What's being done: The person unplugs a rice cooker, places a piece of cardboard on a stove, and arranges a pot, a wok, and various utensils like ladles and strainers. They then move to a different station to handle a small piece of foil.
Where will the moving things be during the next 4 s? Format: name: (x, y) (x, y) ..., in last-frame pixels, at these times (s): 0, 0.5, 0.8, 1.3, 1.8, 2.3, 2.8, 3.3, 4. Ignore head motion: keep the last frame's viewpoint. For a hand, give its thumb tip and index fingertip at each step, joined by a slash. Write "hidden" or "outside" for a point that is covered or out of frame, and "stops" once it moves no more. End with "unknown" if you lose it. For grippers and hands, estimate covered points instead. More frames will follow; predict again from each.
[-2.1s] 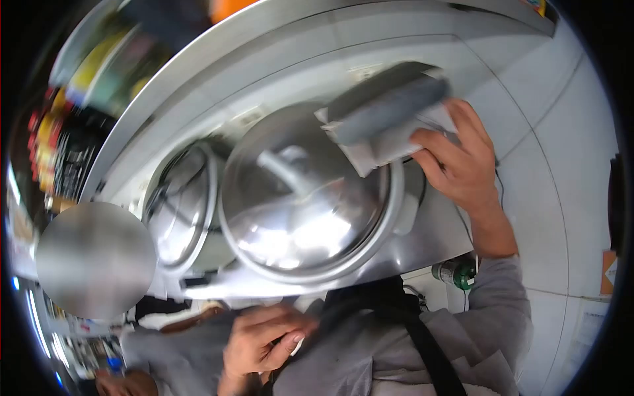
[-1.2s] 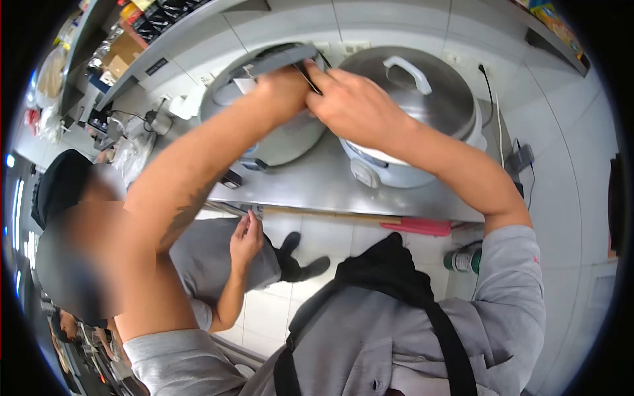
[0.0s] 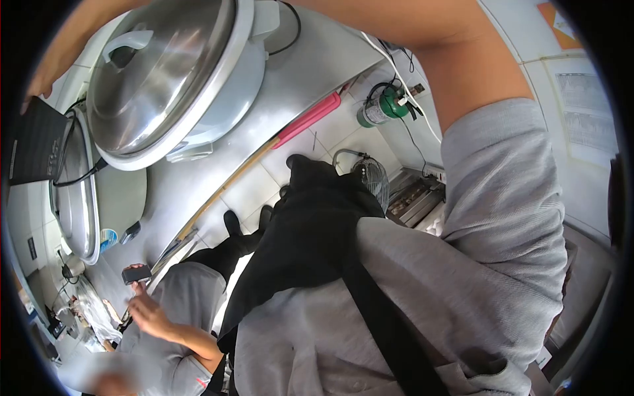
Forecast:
dark gray box with white flaps: (38, 144) (242, 9) (336, 4) (261, 83) hidden hidden hidden hidden hidden
brown cardboard sheet: hidden hidden hidden (347, 387) (347, 387) (296, 392) (234, 385) (177, 373) (174, 373)
left hand: (139, 295)/(137, 294) (60, 335)/(60, 331) (163, 217)/(169, 219) (250, 248)/(248, 244) (320, 368)/(319, 363) (310, 387)/(313, 383) outside (180, 389)/(180, 386) (173, 385)/(173, 384)

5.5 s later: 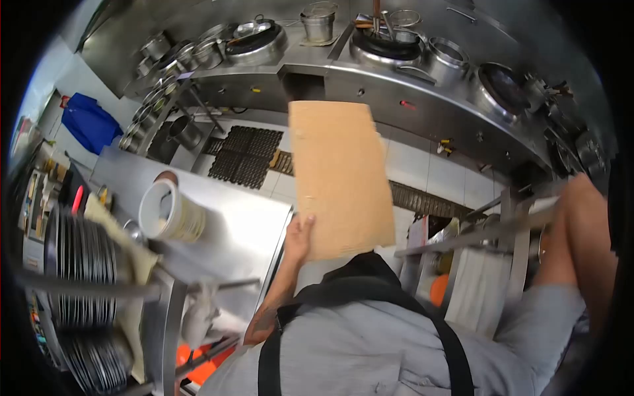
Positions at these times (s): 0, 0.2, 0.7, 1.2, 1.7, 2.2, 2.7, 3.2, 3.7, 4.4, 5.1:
brown cardboard sheet: (341, 178) (315, 143) (296, 74) (302, 63) (311, 60) (318, 51) (318, 50) (317, 45) stops
steel ladle with orange handle: hidden (254, 30) (254, 30) (254, 30) (254, 30) (254, 30) (254, 30) (254, 30) (254, 30) (251, 31) (275, 60)
left hand: (312, 213)/(315, 210) (300, 158)/(298, 156) (276, 70)/(275, 71) (283, 50)/(279, 50) (290, 53)/(288, 52) (301, 38)/(297, 38) (302, 37)/(299, 37) (318, 44)/(317, 38) (284, 48)/(283, 46) (217, 40)/(217, 42) (202, 31)/(203, 32)

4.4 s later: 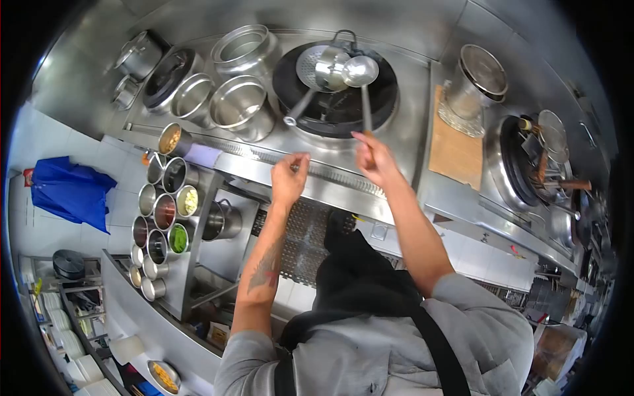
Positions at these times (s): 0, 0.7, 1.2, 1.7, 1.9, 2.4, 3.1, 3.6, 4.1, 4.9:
steel ladle with orange handle: (365, 99) (398, 171) stops
deep steel pot: (243, 107) (243, 107) (243, 107) (243, 107) (241, 106) (197, 87) (489, 197) (517, 315) (580, 275) (582, 233)
left hand: (308, 154)/(305, 156) (246, 102)/(248, 101) (255, 126)/(259, 134) (230, 120)/(233, 133) (233, 120)/(240, 118) (159, 104)/(167, 94) (202, 117)/(196, 112) (499, 319)/(507, 303) (570, 271)/(573, 265) (566, 218)/(559, 229)
right hand: (360, 134)/(362, 138) (385, 224)/(392, 220) (371, 245)/(396, 246) (365, 290)/(376, 290) (353, 272)/(365, 268) (229, 134)/(224, 101) (485, 266)/(507, 274) (494, 336)/(508, 334) (569, 314)/(575, 316) (591, 234)/(590, 229)

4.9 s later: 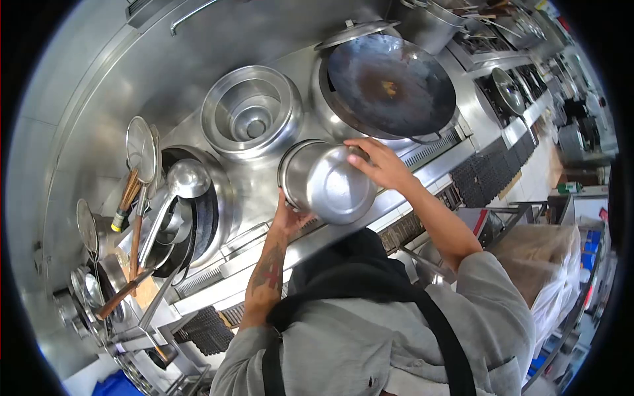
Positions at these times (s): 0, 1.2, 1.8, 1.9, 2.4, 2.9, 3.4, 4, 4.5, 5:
deep steel pot: (327, 181) (422, 73) (389, 73) (382, 75) (380, 65) hidden hidden hidden hidden hidden
dark wok with rusty center: (390, 87) (389, 17) (377, 12) (380, 13) (394, 53) (381, 91) (382, 85) stops
left hand: (279, 187)/(305, 194) (374, 79)/(394, 97) (361, 96)/(365, 102) (359, 96)/(361, 100) (317, 130)/(322, 133) (243, 225)/(228, 232) (266, 243)/(255, 236) (198, 362)/(202, 360) (117, 314)/(121, 309) (135, 243)/(125, 236)
right hand: (350, 162)/(353, 142) outside outside outside (426, 67)/(438, 76) (376, 147)/(385, 138) (273, 250)/(258, 234) (217, 315)/(215, 300) (174, 276)/(179, 263) (139, 226)/(143, 220)

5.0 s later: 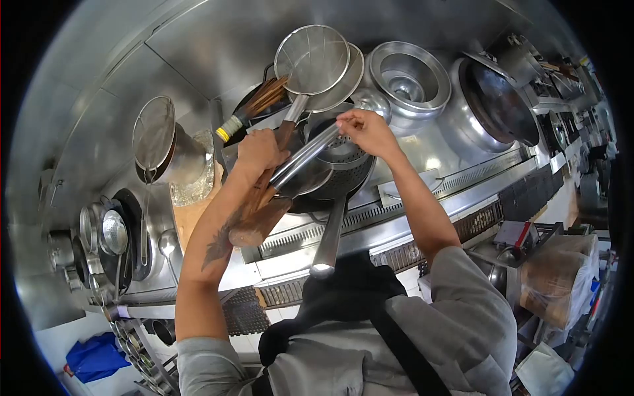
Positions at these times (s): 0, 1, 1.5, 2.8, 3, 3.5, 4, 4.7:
pair of wooden-handled mesh strainers: (315, 63) outside outside (451, 139) (450, 138) (479, 146) (469, 145) (503, 158)
folded steel plate: (249, 168) (249, 168) (249, 168) (258, 159) (213, 178) (83, 254) (114, 244) (123, 240)
left hand: (289, 151)/(266, 139) (322, 73)/(310, 79) (227, 127)/(240, 122) (230, 153)/(232, 150) (176, 179)/(181, 171) (89, 275)/(92, 270) (106, 258)/(109, 261) (91, 234)/(89, 233)
right hand: (339, 121)/(340, 119) (317, 117)/(292, 110) (458, 134)/(450, 102) (444, 208)/(446, 206) (444, 197)/(443, 196) (448, 191)/(449, 197) (446, 209)/(444, 211) (458, 245)/(459, 247)

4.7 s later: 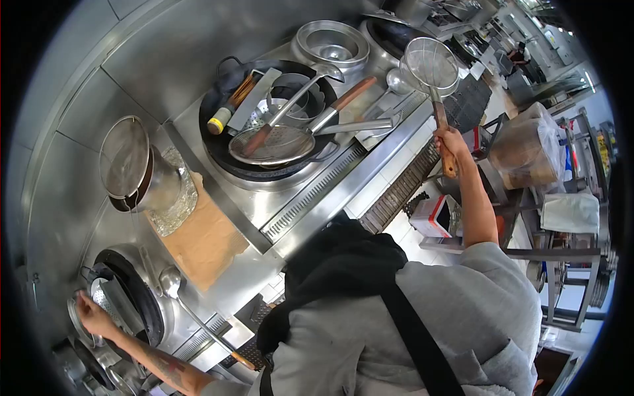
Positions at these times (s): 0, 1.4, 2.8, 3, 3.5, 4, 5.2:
pair of wooden-handled mesh strainers: (431, 65) (390, 74) stops
steel ladle with dark brown handle: (292, 101) (322, 45) outside outside outside (138, 284) (234, 162)
steel ring mold: (297, 96) (298, 91) outside outside (213, 358) (267, 135) (289, 120)
left hand: (85, 289)/(83, 292) (322, 74)/(315, 89) outside outside outside (198, 347)/(179, 325) (280, 190)/(261, 190)
right hand: (434, 128)/(436, 129) (325, 108)/(324, 103) outside outside (235, 395)/(234, 388) (275, 140)/(275, 128) (410, 32)/(420, 28)

